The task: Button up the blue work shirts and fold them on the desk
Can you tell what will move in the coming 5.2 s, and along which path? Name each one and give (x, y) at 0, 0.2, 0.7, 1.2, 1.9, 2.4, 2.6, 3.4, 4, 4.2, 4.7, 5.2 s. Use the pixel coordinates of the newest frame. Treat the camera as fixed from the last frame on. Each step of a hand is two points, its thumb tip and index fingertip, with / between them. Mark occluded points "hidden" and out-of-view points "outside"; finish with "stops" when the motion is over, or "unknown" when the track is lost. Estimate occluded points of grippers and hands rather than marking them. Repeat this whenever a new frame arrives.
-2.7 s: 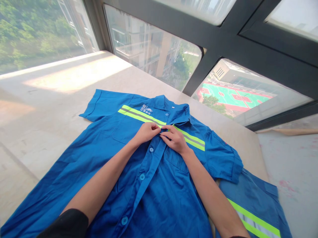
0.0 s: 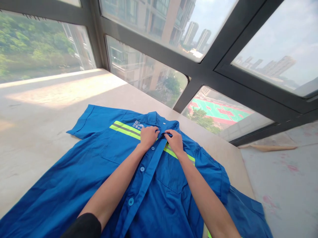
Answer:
right hand: (166, 133)/(163, 132) (163, 129)/(162, 128) (164, 129)/(160, 130) (163, 130)/(160, 130) (163, 130)/(159, 130) (162, 130)/(159, 130) (163, 131)/(160, 130) (165, 130)/(164, 126) (164, 131)/(162, 127) (163, 131)/(162, 127) (162, 130)/(158, 129) (163, 130)/(160, 127)

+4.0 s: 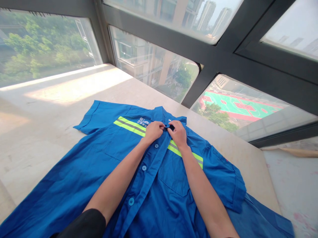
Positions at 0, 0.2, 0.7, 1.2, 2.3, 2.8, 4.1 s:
left hand: (162, 128)/(165, 128) (162, 127)/(165, 127) (162, 128)/(164, 128) (165, 127)/(165, 128) (164, 124)/(164, 128) (163, 125)/(163, 126) (160, 132)/(159, 128)

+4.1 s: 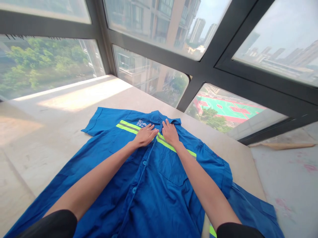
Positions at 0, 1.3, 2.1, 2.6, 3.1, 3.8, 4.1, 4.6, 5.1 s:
blue short-sleeved work shirt with reflective stripes: (143, 169) (140, 169) (142, 164) (140, 159) (139, 167) (142, 166) (137, 170) (138, 171) (138, 168)
left hand: (157, 133)/(157, 130) (163, 150)/(163, 140) (163, 139)/(163, 130) (159, 137)/(160, 129) (122, 135)/(124, 126) (118, 135)/(121, 125) stops
right hand: (163, 128)/(163, 122) (171, 125)/(171, 123) (160, 137)/(164, 127) (166, 155)/(169, 142) (167, 155)/(170, 142) (168, 155)/(171, 146) (101, 202)/(115, 174) (106, 237)/(115, 202) outside/(115, 224)

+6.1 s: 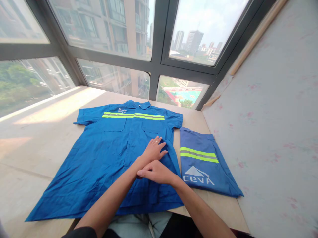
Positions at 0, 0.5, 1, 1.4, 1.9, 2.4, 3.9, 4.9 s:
left hand: (165, 151)/(166, 143) (173, 199)/(172, 191) (181, 195)/(171, 188) (174, 183)/(173, 181) (174, 183)/(172, 177) (180, 191)/(172, 179) (172, 209)/(174, 197) (166, 131)/(165, 122)
right hand: (137, 173)/(140, 181) (172, 143)/(171, 142) (164, 149)/(170, 150) (165, 147)/(170, 151) (167, 142)/(170, 144) (170, 139)/(172, 140) (170, 122)/(172, 123) (175, 120)/(177, 120)

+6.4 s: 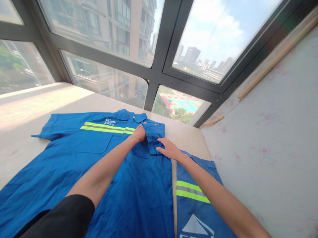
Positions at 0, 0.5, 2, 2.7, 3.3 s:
left hand: (147, 133)/(149, 129) (165, 134)/(163, 127) stops
right hand: (157, 148)/(156, 140) (152, 165)/(150, 154) (150, 162)/(156, 149) (162, 158)/(158, 151) (160, 158)/(161, 161)

